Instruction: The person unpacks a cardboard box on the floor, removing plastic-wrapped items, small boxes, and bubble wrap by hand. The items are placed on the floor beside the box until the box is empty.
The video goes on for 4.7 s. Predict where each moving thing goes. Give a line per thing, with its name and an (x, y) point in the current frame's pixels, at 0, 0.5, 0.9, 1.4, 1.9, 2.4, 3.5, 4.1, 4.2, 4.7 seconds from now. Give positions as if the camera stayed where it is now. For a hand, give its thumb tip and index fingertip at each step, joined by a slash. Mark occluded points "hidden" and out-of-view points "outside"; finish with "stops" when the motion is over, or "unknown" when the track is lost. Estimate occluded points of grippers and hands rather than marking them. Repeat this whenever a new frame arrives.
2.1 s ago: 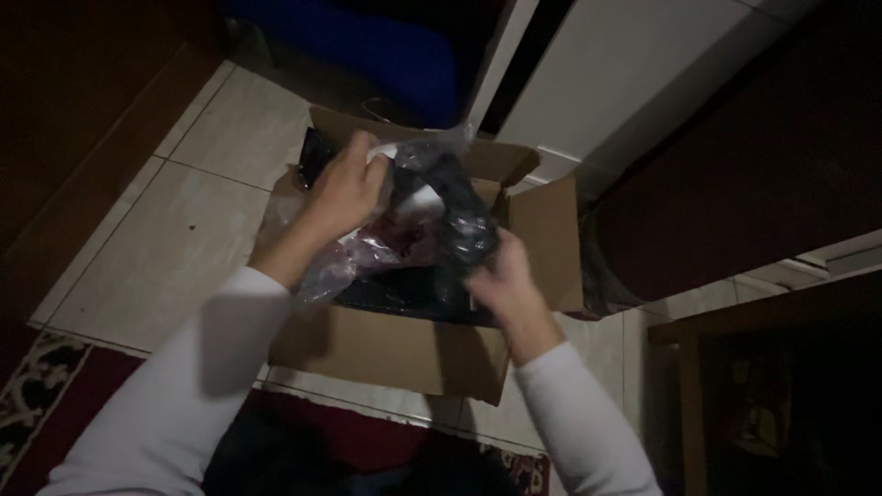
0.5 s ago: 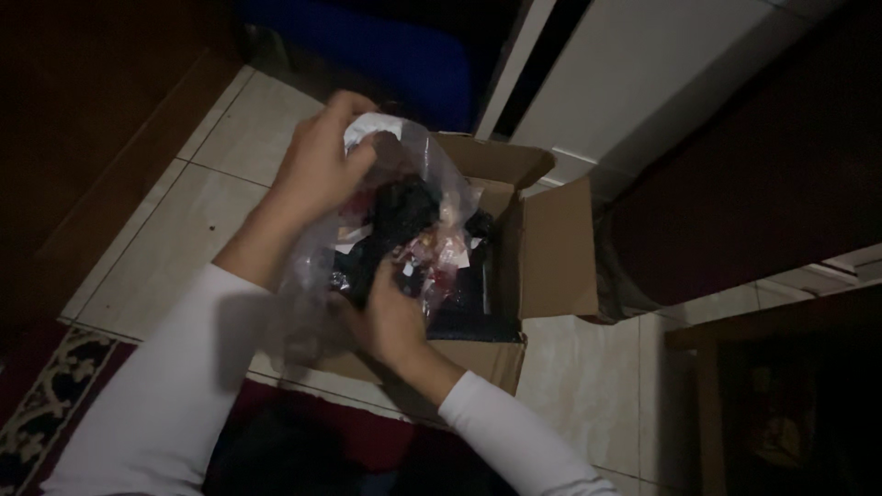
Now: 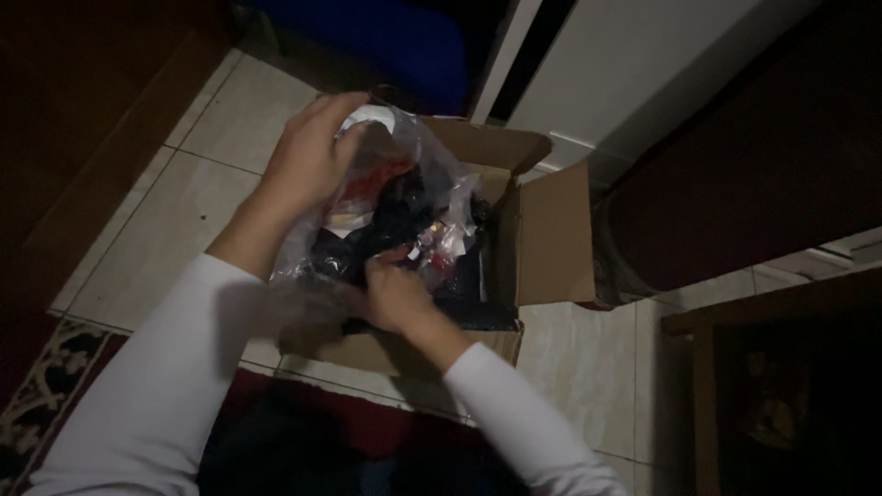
clear plastic bag with red print: (365, 220) (370, 218) (379, 218) (385, 211) (326, 193) (334, 189) (343, 177) stops
small crumpled black plastic wrap: (379, 231) (383, 229) (402, 227) (419, 242) (360, 235) (347, 240) (355, 214) (357, 223) stops
black bubble mailer with white label: (462, 303) (462, 303) (462, 303) (462, 303) (462, 303) (430, 290) (474, 244) (437, 322) stops
left hand: (363, 124)/(365, 92) (358, 124)/(346, 94) (364, 134)/(353, 110) (372, 124)/(366, 108) (315, 83)/(312, 76) (315, 86)/(312, 80) (323, 91)/(312, 83) (326, 96)/(317, 87) stops
right hand: (344, 294)/(376, 272) (401, 286)/(400, 274) (401, 259)/(406, 256) (382, 303)/(387, 275) (357, 299)/(350, 269) (448, 336)/(441, 288) (555, 236)/(546, 227) (469, 306)/(473, 266) (461, 313)/(460, 285) (478, 300)/(470, 270)

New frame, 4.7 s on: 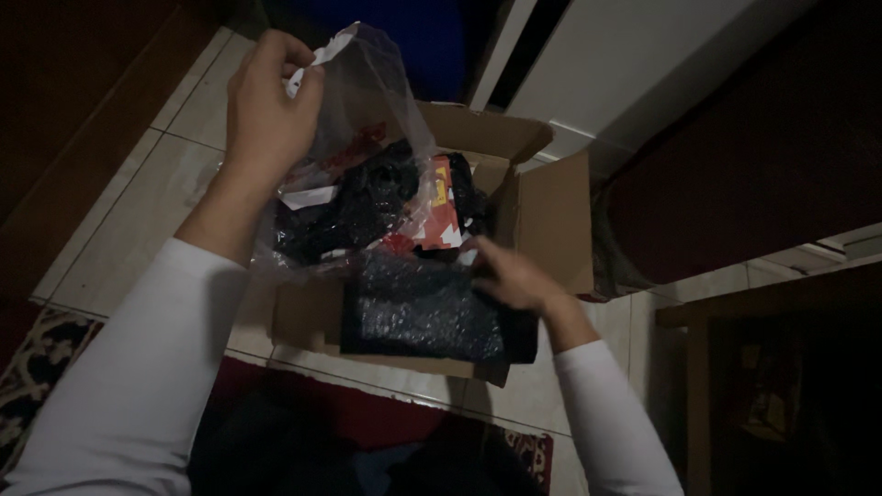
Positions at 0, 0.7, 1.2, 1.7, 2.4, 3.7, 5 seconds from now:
clear plastic bag with red print: (333, 163) (336, 162) (337, 164) (332, 158) (355, 184) (369, 172) (316, 172)
small crumpled black plastic wrap: (351, 209) (343, 206) (338, 213) (320, 217) hidden hidden hidden
black bubble mailer with white label: (434, 310) (427, 265) (412, 261) (485, 245) (366, 207) (377, 183) (349, 203)
left hand: (315, 68)/(303, 57) (314, 69)/(301, 59) (315, 71)/(304, 58) (315, 72)/(305, 57) (345, 115)/(347, 100) (317, 61)/(322, 69) (248, 58)/(265, 50)
right hand: (475, 284)/(468, 253) (457, 312)/(473, 245) (450, 309)/(452, 266) (529, 272)/(514, 223) (390, 218)/(380, 205) (419, 181)/(415, 167) (306, 267)/(308, 228)

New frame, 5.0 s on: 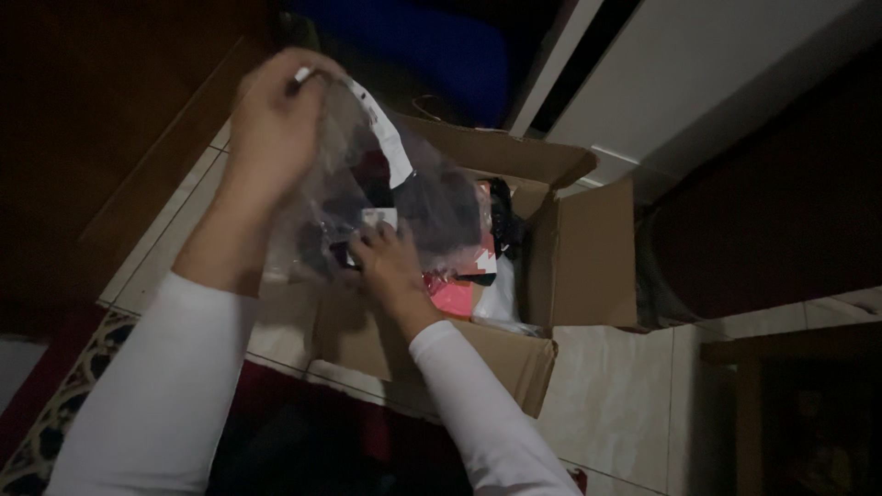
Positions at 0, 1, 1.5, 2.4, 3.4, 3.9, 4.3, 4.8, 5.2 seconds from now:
clear plastic bag with red print: (369, 190) (377, 188) (384, 197) (435, 200) (424, 206) (423, 202) (432, 206) stops
black bubble mailer with white label: (393, 220) (394, 217) (396, 242) (440, 259) (436, 261) (434, 258) (438, 258) stops
left hand: (320, 85)/(335, 78) (315, 83)/(310, 45) (317, 86)/(323, 66) (403, 243)/(403, 208) (390, 243)/(392, 219) (392, 277)/(417, 252) (412, 279)/(433, 255) (411, 275)/(422, 260) (396, 276)/(408, 263)
right hand: (348, 278)/(353, 241) (450, 273)/(440, 255) (460, 292)/(456, 261) (460, 282)/(463, 264) (463, 277)/(450, 258) (458, 296)/(449, 280) (464, 295)/(456, 267) (459, 313)/(454, 297) (462, 315)/(453, 294)

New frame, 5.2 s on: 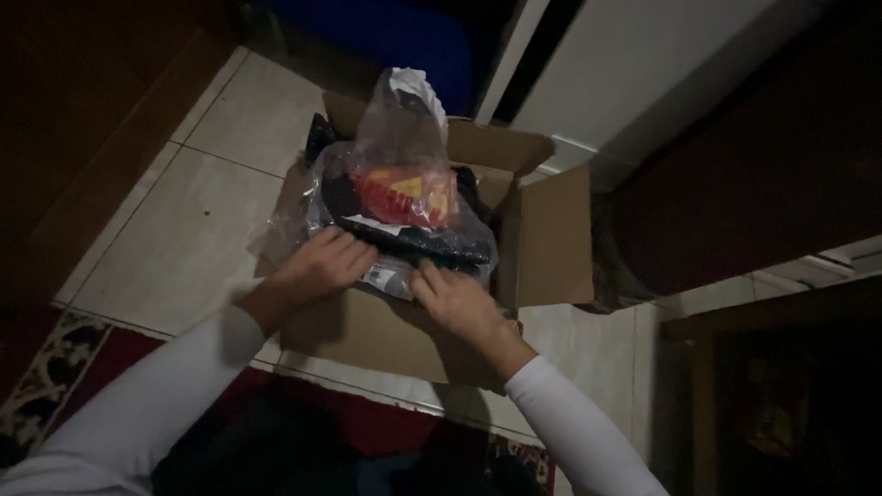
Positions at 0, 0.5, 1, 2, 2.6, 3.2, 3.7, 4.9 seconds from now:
clear plastic bag with red print: (393, 196) (385, 200) (379, 218) (376, 226) (374, 225) (386, 227) (387, 217) (357, 260)
black bubble mailer with white label: (407, 245) (395, 247) (388, 271) (392, 261) (373, 267) (384, 288) (395, 265) (372, 268)
left hand: (359, 264)/(371, 249) (341, 310)/(364, 285) (342, 358)/(347, 344) (326, 355)/(347, 332) (327, 364)/(344, 347) (351, 234)/(304, 187) (283, 158)/(286, 157) (301, 216)/(290, 177)
right hand: (428, 298)/(418, 278) (399, 320)/(404, 295) (353, 331)/(330, 291) (363, 275)/(352, 261) (377, 235)/(372, 217) (371, 267)/(370, 255) (376, 275)/(376, 247) (459, 209)/(472, 198)

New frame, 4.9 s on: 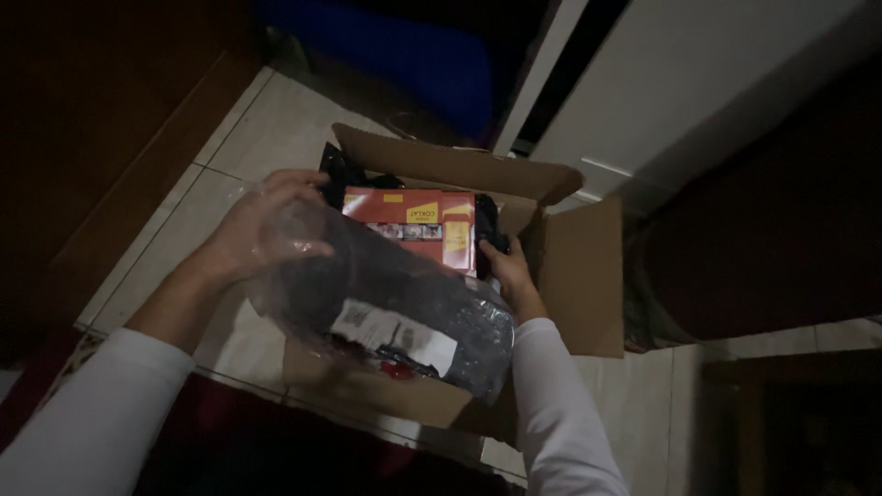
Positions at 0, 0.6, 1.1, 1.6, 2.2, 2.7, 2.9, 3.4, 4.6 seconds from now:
clear plastic bag with red print: (379, 296) (393, 263) (409, 254) (418, 252) (409, 255) (418, 254) (420, 254) (400, 273) (418, 241)
black bubble mailer with white label: (393, 306) (397, 305) (411, 301) (420, 290) (412, 293) (422, 296) (424, 296) (418, 310) (418, 322)
long torn black plastic wrapping: (489, 227) (505, 205) (584, 187) (595, 194) (615, 194) (810, 127) (872, 130) (568, 189) (453, 248)
left hand: (326, 250)/(319, 211) (340, 187)/(336, 193) (372, 182)/(364, 185) (371, 185)/(373, 191) (369, 182)/(367, 180) (380, 180)/(380, 182) (384, 180)/(383, 184) (382, 183)/(381, 195) (391, 165)/(400, 171)
right hand: (485, 243)/(499, 232) (527, 225)/(536, 229) (629, 229)/(661, 209) (648, 217)/(656, 208) (692, 218)/(695, 214) outside outside (685, 225)/(752, 187) (376, 285)/(380, 249)

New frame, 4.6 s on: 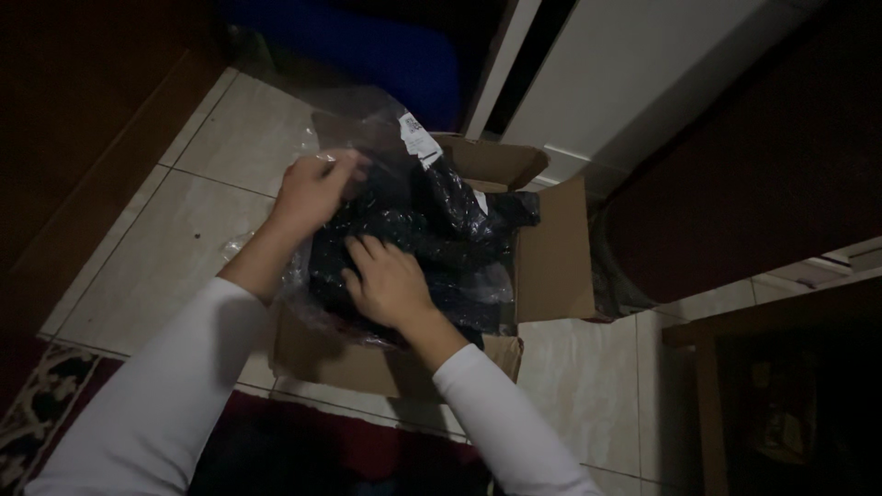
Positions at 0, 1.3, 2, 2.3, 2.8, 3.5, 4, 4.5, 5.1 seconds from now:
clear plastic bag with red print: (386, 227) (383, 224) (382, 233) (384, 230) (385, 233) (380, 236) (378, 237) (374, 236) (373, 252)
black bubble mailer with white label: (393, 306) (398, 300) (393, 302) (391, 299) (374, 306) (406, 309) (394, 311) stops
long torn black plastic wrapping: (420, 234) (425, 224) (434, 205) (461, 186) (403, 203) (384, 215) (384, 211) (379, 211) (396, 209)
flat black plastic piece: (513, 209) (513, 209) (513, 209) (513, 209) (513, 209) (513, 209) (492, 203) (458, 215) (402, 197)
left hand: (352, 155)/(362, 160) (330, 155)/(344, 163) (328, 154)/(341, 165) (329, 153)/(343, 165) (331, 151)/(346, 160) (321, 154)/(337, 145) (318, 157)/(336, 150) (315, 161)/(336, 159) (315, 154)/(331, 153)
right hand: (347, 274)/(348, 238) (475, 184)/(481, 186) (484, 185)/(490, 177) (530, 179)/(549, 179) (370, 285)/(361, 243) (352, 278)/(343, 251) (473, 181)/(480, 184) (467, 200)/(469, 193) (482, 212)/(485, 194)

